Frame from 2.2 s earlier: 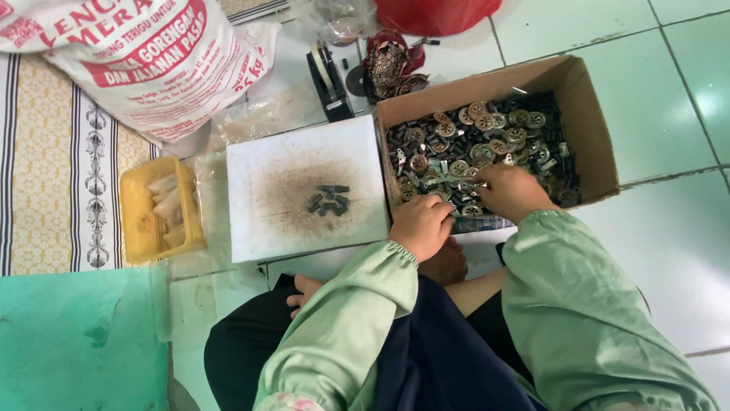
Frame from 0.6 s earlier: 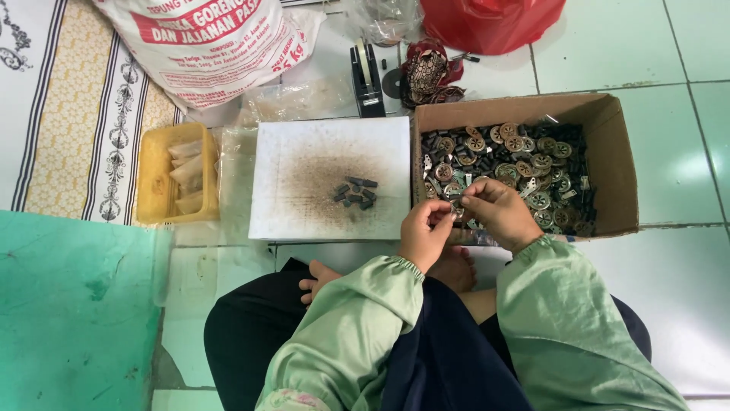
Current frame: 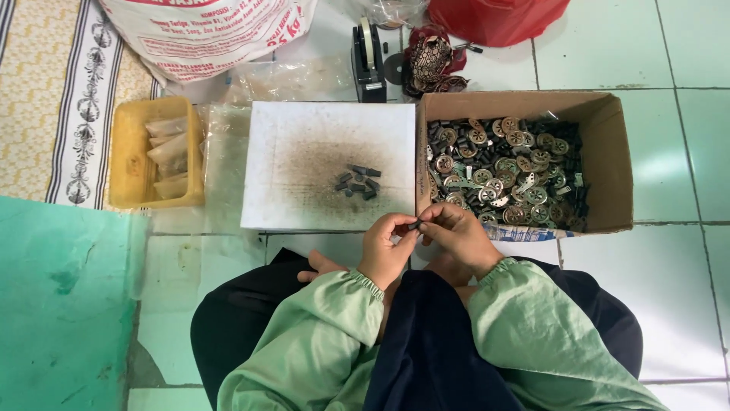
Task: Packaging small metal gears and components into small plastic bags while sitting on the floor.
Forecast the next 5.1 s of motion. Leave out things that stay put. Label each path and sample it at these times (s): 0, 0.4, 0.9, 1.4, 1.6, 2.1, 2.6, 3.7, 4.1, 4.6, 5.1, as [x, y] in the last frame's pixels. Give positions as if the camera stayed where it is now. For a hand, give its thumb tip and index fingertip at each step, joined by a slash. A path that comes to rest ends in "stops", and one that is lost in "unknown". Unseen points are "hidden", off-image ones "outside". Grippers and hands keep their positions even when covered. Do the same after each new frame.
small black cylindrical part: [415, 224] [456, 211] hidden hidden hidden hidden hidden [351, 193] [351, 193] [364, 196] hidden
left hand: [418, 232]/[416, 219] [456, 213]/[455, 204] [448, 199]/[439, 201] [440, 193]/[439, 191] [442, 192]/[440, 190] [446, 189]/[443, 188] [448, 186]/[441, 192] [353, 194]/[348, 187] [353, 195]/[349, 191] [368, 199]/[363, 193] [483, 202]/[477, 202]
right hand: [423, 227]/[423, 220] [488, 178]/[485, 172] [449, 203]/[447, 178] [484, 149]/[481, 139] [453, 170]/[446, 162] [453, 181]/[450, 180] [446, 197]/[452, 196] [372, 197]/[374, 186] [368, 202]/[366, 197] [427, 213]/[421, 203] [511, 190]/[502, 186]

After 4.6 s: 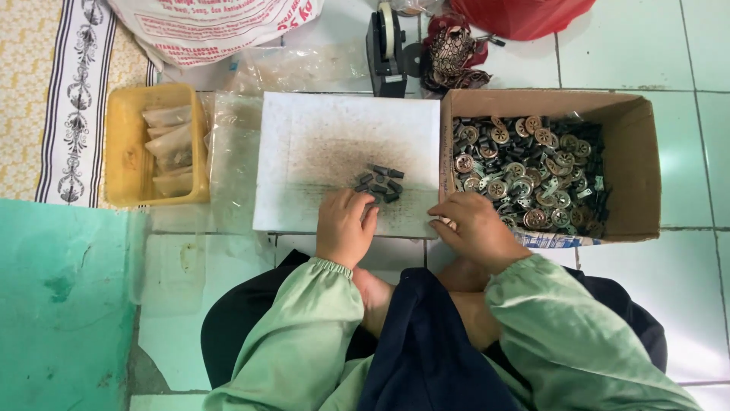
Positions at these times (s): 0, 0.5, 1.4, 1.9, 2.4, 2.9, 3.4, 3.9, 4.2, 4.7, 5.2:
small black cylindrical part: hidden hidden hidden hidden hidden hidden hidden hidden [494, 198] [353, 228] [350, 213]
left hand: [376, 207]/[372, 202] [495, 213]/[489, 213] [471, 191]/[477, 186] [482, 189]/[487, 181] [489, 186]/[486, 179] [499, 183]/[489, 176] [503, 183]/[491, 177] [506, 182]/[493, 179] [500, 201]/[496, 189] [354, 234]/[347, 228] [351, 224]/[344, 213]
right hand: [438, 223]/[431, 213] [523, 199]/[512, 193] [492, 195]/[487, 193] [497, 196]/[494, 188] [513, 185]/[505, 179] [486, 203]/[495, 200] [501, 203]/[502, 203] [493, 212]/[495, 206] [500, 197]/[504, 199] [408, 216]/[412, 208] [378, 212]/[374, 206]

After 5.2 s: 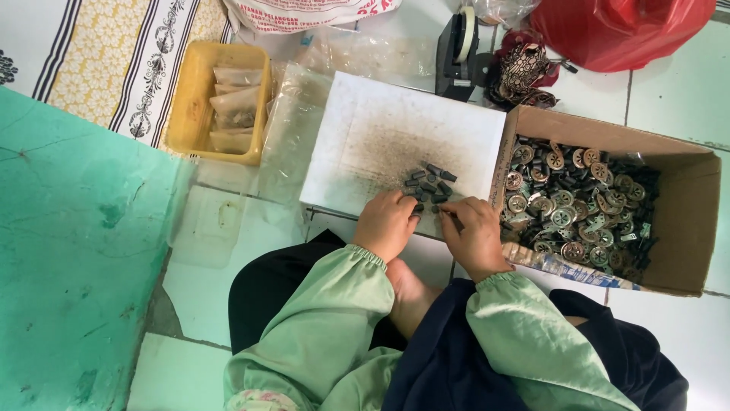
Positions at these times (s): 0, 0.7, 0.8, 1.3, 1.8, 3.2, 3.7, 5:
left hand: [417, 218]/[412, 206] [418, 215]/[416, 207] [418, 216]/[416, 208] [424, 218]/[419, 218] [529, 307]/[521, 302] [535, 267]/[534, 266] [526, 271]/[526, 267] [547, 250]/[550, 241]
right hand: [444, 213]/[442, 207] [442, 217]/[437, 213] [442, 218]/[436, 212] [447, 228]/[442, 221] [542, 285]/[546, 271] [524, 240]/[519, 240] [520, 234]/[520, 239] [534, 238]/[532, 229]

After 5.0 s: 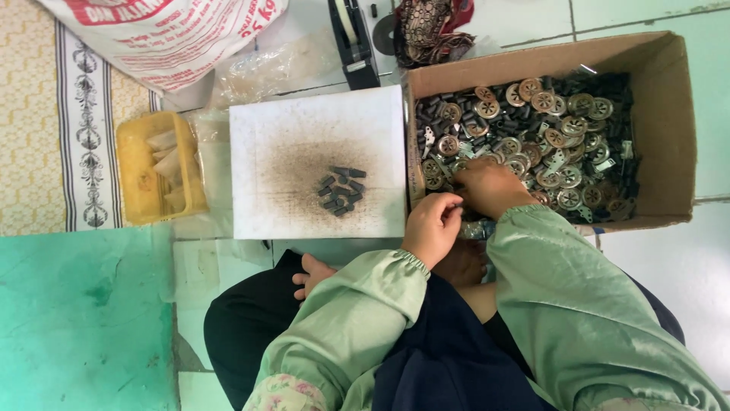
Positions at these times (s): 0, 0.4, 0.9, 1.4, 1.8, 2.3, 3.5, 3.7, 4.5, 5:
small clear plastic bag: hidden hidden hidden hidden hidden hidden [207, 248] [208, 254] [236, 304] [341, 273]
small clear plastic bag: hidden hidden hidden hidden hidden hidden hidden hidden [197, 289] [268, 297]
small black cylindrical part: hidden [466, 171] [360, 193] [347, 191] [346, 195] [348, 196] hidden hidden hidden hidden
left hand: [460, 210]/[458, 200] [455, 216]/[457, 212] [318, 217]/[318, 210] [337, 202]/[341, 193] [328, 200]/[324, 198] [330, 204]/[331, 209] [173, 277]/[173, 270] [195, 269]/[187, 260] [252, 346]/[252, 357] [261, 309]/[239, 300]
right hand: [464, 194]/[462, 184] [466, 177]/[464, 169] [361, 197]/[356, 187] [347, 191]/[339, 184] [347, 194]/[339, 186] [353, 196]/[347, 192] [249, 245]/[245, 244] [237, 239]/[229, 241] [294, 314]/[290, 316] [388, 296]/[388, 292]

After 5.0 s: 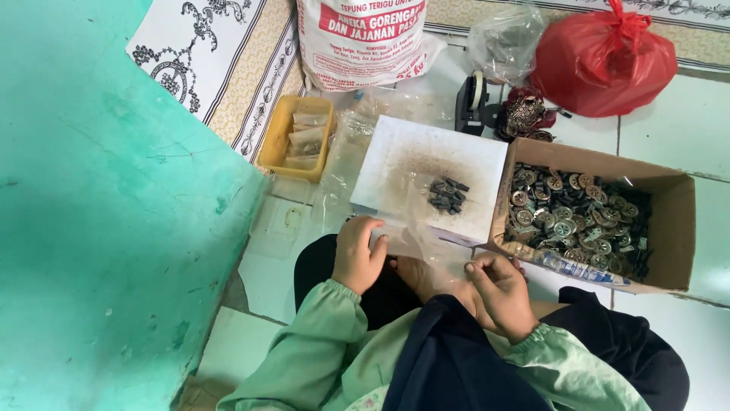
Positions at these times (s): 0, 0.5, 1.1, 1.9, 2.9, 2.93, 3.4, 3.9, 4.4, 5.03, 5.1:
small clear plastic bag: [436, 245] [441, 245] [404, 241] [422, 240] [368, 205] [362, 200] [402, 173] [418, 176] [424, 178] stops
small clear plastic bag: [395, 232] [392, 230] [338, 172] [343, 166] stops
small black cylindrical part: hidden hidden hidden hidden hidden hidden hidden hidden [448, 195] [419, 182] [417, 179]
left hand: [384, 240]/[380, 222] [380, 221]/[378, 203] [316, 187]/[318, 168] [451, 286]/[455, 262] [340, 224]/[339, 216] [340, 216]/[340, 210] [392, 186]/[401, 176] [408, 195]/[418, 185] [410, 195]/[419, 188] [402, 177]/[422, 160] [398, 176]/[420, 158]
right hand: [470, 271]/[471, 269] [471, 266]/[474, 274] [441, 269]/[441, 266] [456, 260]/[461, 263] [453, 212]/[451, 201] [453, 213]/[452, 202] [454, 213]/[455, 203] [455, 212]/[456, 206] [455, 195]/[450, 189] [454, 171]/[452, 163] [470, 167]/[470, 160]

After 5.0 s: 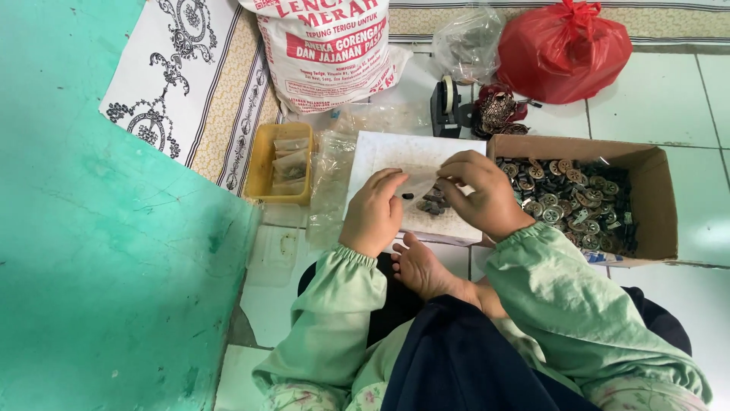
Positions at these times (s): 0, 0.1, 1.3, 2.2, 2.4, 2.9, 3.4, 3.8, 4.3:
small clear plastic bag: [413, 192] [411, 192] [406, 203] [405, 211] [406, 212] [409, 217] [397, 202] stops
small black cylindrical part: hidden hidden hidden [441, 214] [445, 215] [416, 212] hidden hidden hidden
left hand: [390, 195]/[407, 175] [386, 194]/[404, 174] [384, 207]/[401, 185] [386, 214]/[401, 193] [388, 217]/[402, 196] [399, 219]/[410, 198] [375, 210]/[389, 182] stops
right hand: [439, 181]/[436, 174] [454, 174]/[453, 167] [440, 190]/[435, 173] [448, 218]/[449, 211] [453, 218]/[451, 211] [423, 200]/[412, 197] [449, 186]/[443, 178] [435, 216]/[433, 205] [439, 212]/[437, 206]

